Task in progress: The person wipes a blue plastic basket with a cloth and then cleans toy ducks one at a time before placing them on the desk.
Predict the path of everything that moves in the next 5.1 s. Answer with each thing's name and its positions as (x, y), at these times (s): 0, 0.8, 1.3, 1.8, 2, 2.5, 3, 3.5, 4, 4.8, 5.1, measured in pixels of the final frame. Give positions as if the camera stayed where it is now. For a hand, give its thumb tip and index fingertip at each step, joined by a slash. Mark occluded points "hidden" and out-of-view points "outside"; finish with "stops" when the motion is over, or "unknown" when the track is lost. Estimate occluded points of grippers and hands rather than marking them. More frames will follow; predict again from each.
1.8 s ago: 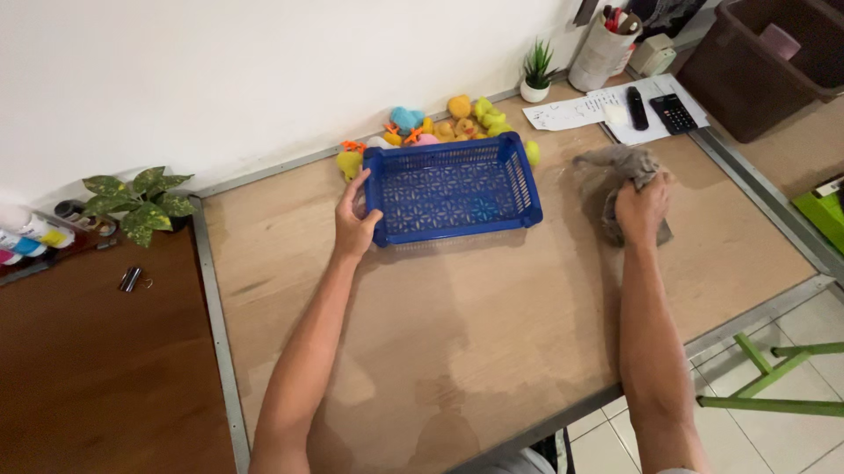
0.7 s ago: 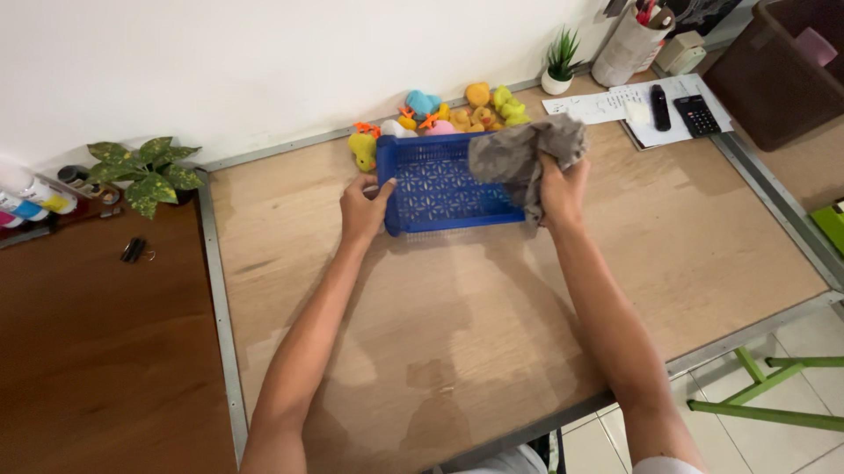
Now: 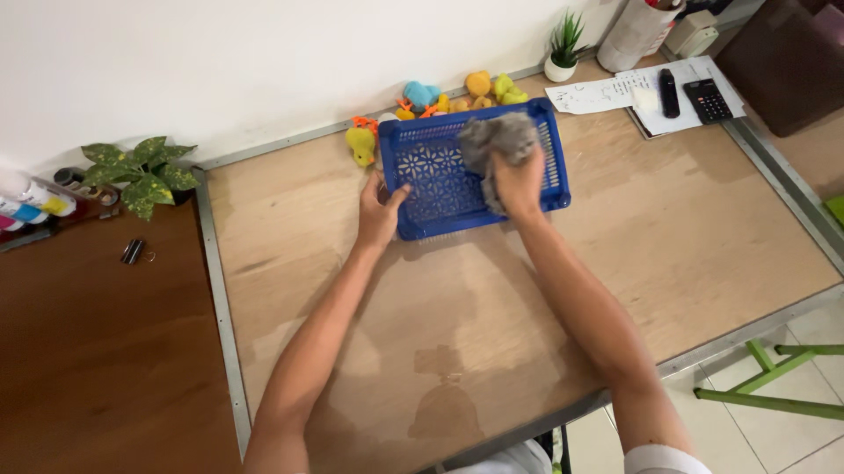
blue plastic basket: (473, 170) (466, 164) (469, 163) (469, 161) (466, 162) (462, 157) (463, 158) (462, 161) (464, 158) (469, 160) (472, 162)
gray cloth: (498, 149) (460, 155) (436, 196) (439, 196) (435, 201) (439, 189) (441, 190) (442, 186) (444, 187) (433, 171) (434, 168)
left hand: (409, 186)/(402, 174) (395, 182)/(396, 164) (387, 177)/(391, 163) (388, 176)/(390, 161) (385, 176)/(391, 165) (383, 173)/(391, 164) (383, 171)/(390, 160) (383, 172)/(390, 159) (382, 169)/(390, 158) (388, 172)/(393, 161) (391, 174)/(397, 169)
right hand: (492, 147)/(497, 135) (464, 164)/(464, 139) (436, 228)/(418, 203) (430, 217)/(419, 198) (430, 226)/(412, 205) (439, 209)/(424, 188) (443, 214)/(419, 189) (441, 204)/(422, 190) (443, 204)/(427, 187) (428, 185)/(418, 167) (429, 182)/(419, 155)

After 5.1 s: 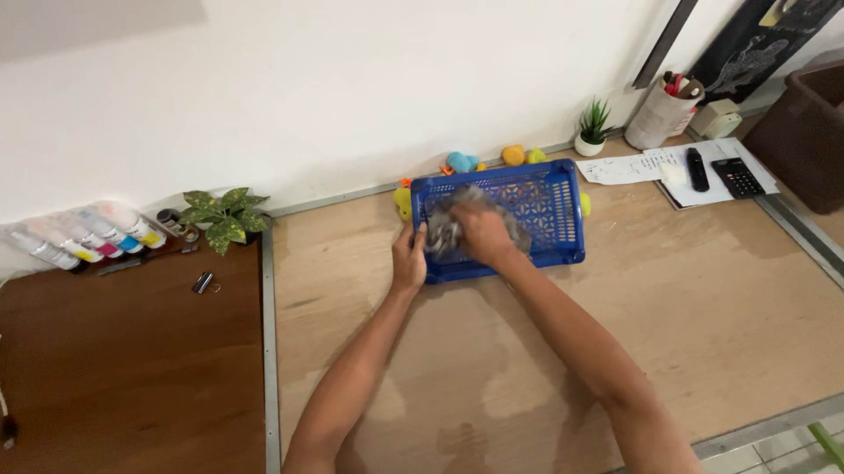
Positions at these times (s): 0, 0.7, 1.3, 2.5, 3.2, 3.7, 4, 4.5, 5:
blue plastic basket: (498, 220) (493, 219) (494, 221) (509, 233) (518, 235) (511, 229) (494, 219) (482, 214) (487, 216)
gray cloth: (463, 222) (461, 228) (468, 217) (448, 234) (448, 225) (463, 207) (472, 196) (503, 184) (476, 208)
left hand: (424, 227)/(429, 222) (419, 227)/(424, 216) (418, 228)/(422, 215) (422, 233)/(430, 220) (428, 235)/(432, 217) (429, 233)/(431, 215) (418, 233)/(416, 210) (409, 229)/(405, 207) (410, 230)/(409, 210)
right hand: (458, 235)/(450, 211) (464, 239)/(454, 219) (471, 223)/(469, 204) (436, 236)/(435, 214) (438, 222)/(441, 203) (462, 204)/(472, 178) (476, 192)/(476, 164) (503, 169)/(513, 156) (475, 200)/(477, 191)

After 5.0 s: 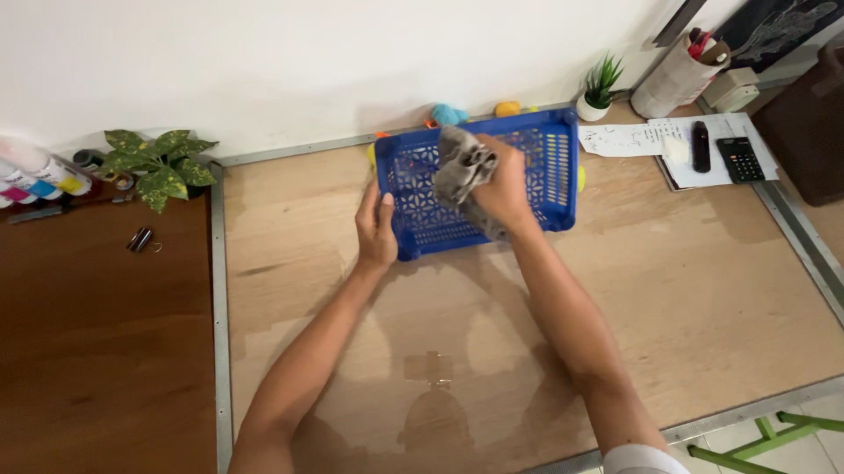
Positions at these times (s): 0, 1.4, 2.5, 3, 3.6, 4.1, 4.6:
blue plastic basket: (476, 183) (476, 186) (481, 186) (474, 172) (455, 91) (429, 74) (403, 66)
gray cloth: (464, 174) (436, 214) (450, 259) (476, 231) (431, 217) (450, 167) (452, 176)
left hand: (388, 195)/(388, 170) (393, 196)/(389, 173) (394, 199)/(389, 171) (370, 190)/(361, 161) (344, 157)/(351, 124) (332, 148)/(331, 117) (303, 144)/(312, 115)
right hand: (464, 164)/(467, 154) (462, 221)/(441, 173) (457, 257)/(428, 239) (495, 231)/(483, 201) (454, 213)/(434, 184) (448, 169)/(462, 136) (459, 173)/(459, 139)

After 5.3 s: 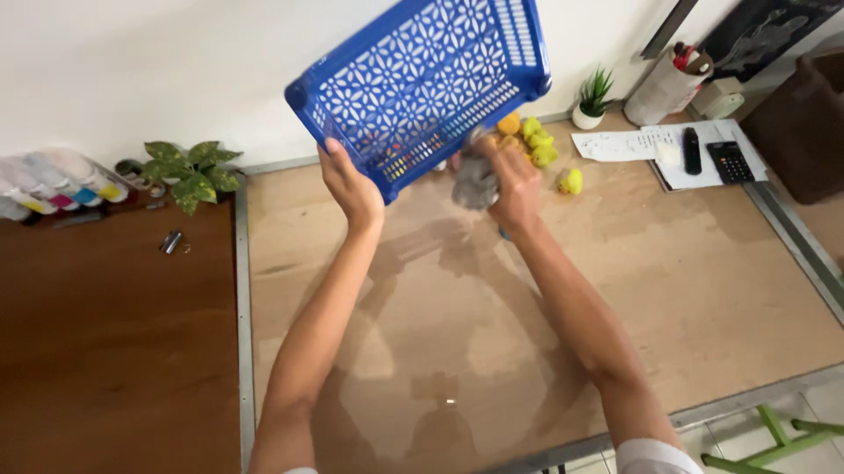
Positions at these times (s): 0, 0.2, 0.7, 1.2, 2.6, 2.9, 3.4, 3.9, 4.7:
blue plastic basket: (422, 82) (419, 83) (410, 93) (410, 109) (457, 128) (467, 136) (478, 146) (491, 153) (494, 158)
gray cloth: (476, 174) (479, 172) (516, 158) (536, 149) (518, 156) (484, 161) (492, 151) (420, 170) (429, 182)
left hand: (328, 143)/(333, 120) (324, 145)/(333, 122) (313, 151)/(324, 127) (317, 155)/(331, 134) (378, 163)/(367, 135) (386, 167)/(382, 144) (385, 168)/(391, 162) (385, 170)/(400, 167) (391, 178)/(399, 170)
right hand: (477, 173)/(479, 137) (480, 171)/(485, 136) (513, 159)/(532, 120) (524, 157)/(548, 111) (518, 176)/(529, 128) (492, 167)/(495, 124) (497, 155)/(499, 111) (420, 168)/(415, 122) (405, 180)/(412, 136)

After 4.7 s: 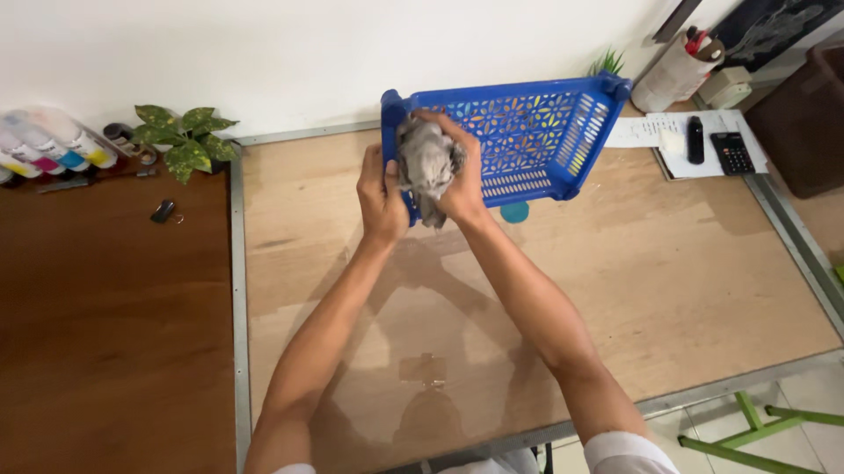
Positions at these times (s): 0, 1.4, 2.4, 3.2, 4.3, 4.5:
blue plastic basket: (498, 142) (470, 119) (470, 131) (458, 122) (476, 126) (479, 130)
gray cloth: (429, 165) (480, 126) (485, 128) (518, 124) (435, 176) (429, 190)
left hand: (390, 159)/(399, 150) (382, 154)/(372, 119) (382, 149)/(383, 130) (361, 145)/(365, 129) (395, 155)/(390, 118) (390, 155)/(386, 117)
right hand: (404, 161)/(414, 114) (478, 129)/(498, 78) (496, 132)/(499, 82) (509, 120)/(537, 76) (417, 184)/(423, 132) (410, 193)/(410, 149)

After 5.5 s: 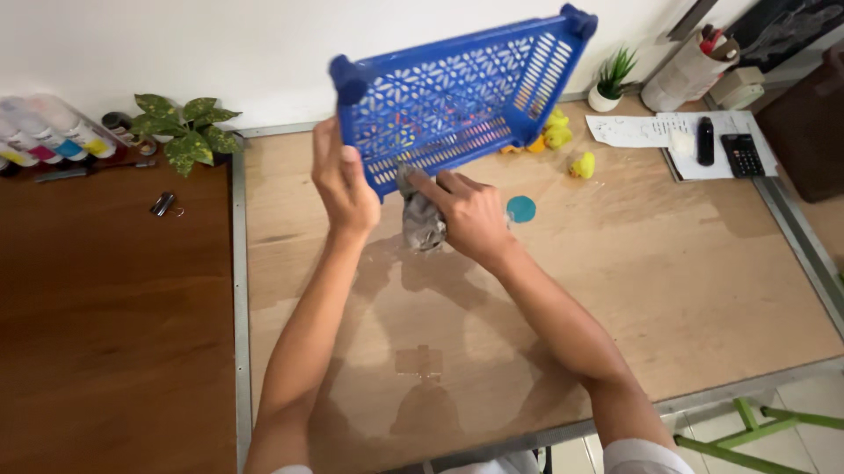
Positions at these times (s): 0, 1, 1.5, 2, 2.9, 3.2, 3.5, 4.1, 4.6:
blue plastic basket: (458, 101) (395, 92) (402, 93) (393, 90) (408, 88) (429, 114) (450, 142) (463, 154) (490, 141)
gray cloth: (422, 215) (462, 181) (462, 178) (486, 173) (579, 143) (570, 151) (569, 140) (502, 147) (474, 148)
left hand: (347, 147)/(355, 105) (281, 134)/(310, 118) (291, 145)/(307, 114) (276, 145)/(298, 114) (302, 120)/(316, 108) (345, 135)/(349, 129) (378, 150)/(377, 138) (397, 153)/(396, 138) (402, 150)/(398, 134)
right hand: (441, 207)/(412, 174) (466, 178)/(468, 141) (475, 173)/(468, 136) (480, 168)/(492, 129) (578, 125)/(589, 98) (569, 127)/(560, 108) (535, 135)/(544, 109) (482, 163)/(486, 133) (462, 155)/(472, 124)

